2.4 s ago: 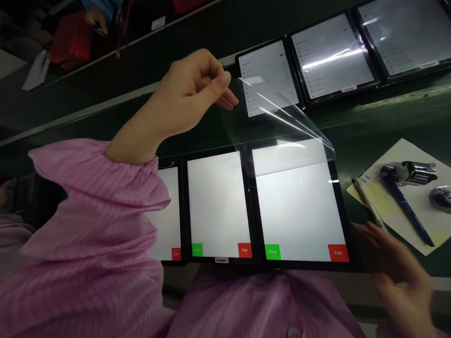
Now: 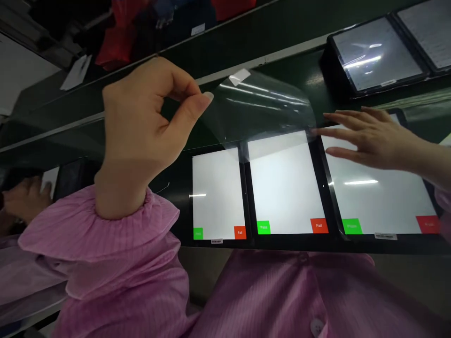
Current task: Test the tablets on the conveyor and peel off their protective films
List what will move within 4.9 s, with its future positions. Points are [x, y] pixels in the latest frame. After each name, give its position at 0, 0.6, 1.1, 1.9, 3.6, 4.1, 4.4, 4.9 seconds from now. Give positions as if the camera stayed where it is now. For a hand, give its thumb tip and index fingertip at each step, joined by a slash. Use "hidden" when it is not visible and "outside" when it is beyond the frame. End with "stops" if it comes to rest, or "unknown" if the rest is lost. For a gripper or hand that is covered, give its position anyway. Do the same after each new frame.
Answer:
clear protective film: [259, 113] [283, 186] [279, 240] [295, 218] [304, 187] stops
clear protective film: [217, 195] [217, 195] [217, 195] [217, 195] [176, 128] [155, 139] [138, 148] [150, 151]
left hand: [209, 91]/[198, 104] [249, 250]/[237, 256] [227, 227]/[216, 235] [216, 184]/[218, 178] [116, 112]/[125, 117] unknown
right hand: [330, 153]/[314, 130] [282, 173]/[291, 183] [343, 281]/[310, 265] [346, 243]/[312, 240] unknown

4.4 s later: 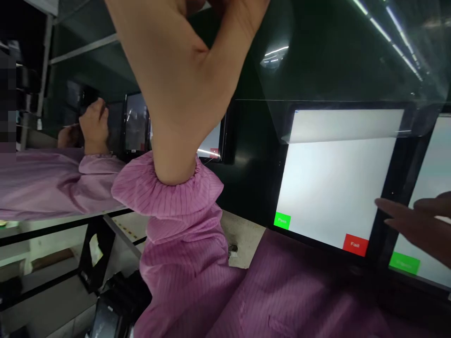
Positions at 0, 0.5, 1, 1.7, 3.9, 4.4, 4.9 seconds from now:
clear protective film: [345, 61] [333, 81] [366, 59] [368, 47] hidden [331, 186] [331, 186]

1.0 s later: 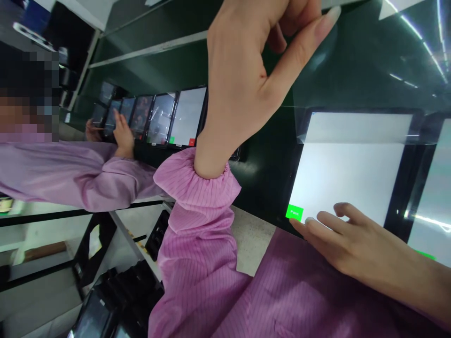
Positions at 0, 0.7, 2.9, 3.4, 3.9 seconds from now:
clear protective film: [377, 66] [382, 56] hidden [342, 182] [342, 182]
left hand: [320, 11]/[300, 47] [299, 25]/[286, 51] unknown
right hand: [323, 229]/[303, 230] [299, 243]/[294, 239] unknown

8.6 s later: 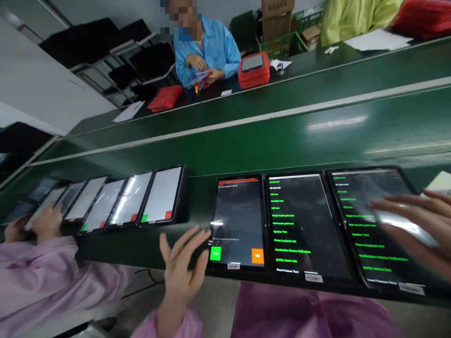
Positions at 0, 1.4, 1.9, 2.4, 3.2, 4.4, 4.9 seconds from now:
left hand: [204, 241]/[211, 226] [195, 246]/[204, 230] [221, 195]/[225, 191] [221, 191]/[224, 187] [221, 194]/[225, 187] [247, 205]/[252, 195] [196, 219]/[216, 229]

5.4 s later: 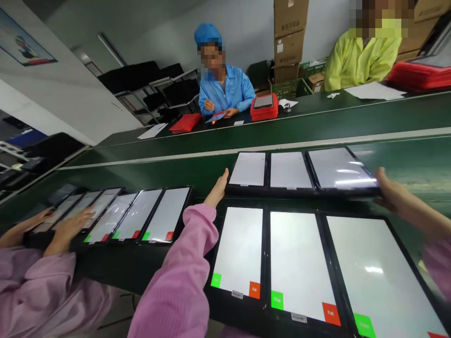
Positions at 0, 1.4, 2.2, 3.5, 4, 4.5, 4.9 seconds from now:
tray of three tablets: [292, 173] [352, 166] stops
clear protective film: [377, 277] [369, 328] [350, 199] [369, 210] [378, 229] [366, 261] [366, 261]
clear protective film: [302, 265] [302, 265] [302, 265] [302, 265] [286, 203] [294, 209] [289, 211]
left hand: [231, 164]/[234, 171] [325, 296]/[339, 312] [310, 208]/[306, 209] [283, 293]/[282, 313] [269, 184]/[264, 186] [264, 199]/[266, 204] [251, 224]/[250, 230]
right hand: [370, 170]/[365, 181] outside [384, 184]/[389, 186] [405, 201]/[417, 205] [420, 240]/[427, 244] outside/[366, 315] [371, 310]/[362, 314]

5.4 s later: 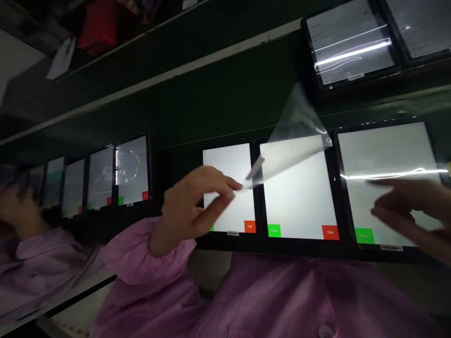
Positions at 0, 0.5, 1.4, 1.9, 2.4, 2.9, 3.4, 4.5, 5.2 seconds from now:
clear protective film: [292, 141] [285, 216] [301, 210] [299, 196] stops
clear protective film: [229, 188] [229, 188] [217, 241] [221, 242] [191, 208] [217, 192] [209, 111] [211, 158] [214, 176]
left hand: [229, 194]/[232, 204] [231, 160]/[234, 158] [208, 295]/[217, 293] [182, 300]/[183, 273] [128, 212]/[136, 217] [187, 146]/[203, 143] [177, 166]/[193, 152] [180, 197]/[196, 182] [190, 205]/[197, 192]
right hand: [372, 207]/[361, 183] [298, 247]/[291, 243] [358, 229]/[329, 228] [267, 174]/[240, 162] [247, 271]/[246, 271] [223, 171]/[222, 180] [234, 106]/[231, 108] [235, 170]/[239, 167] [232, 205]/[237, 187]

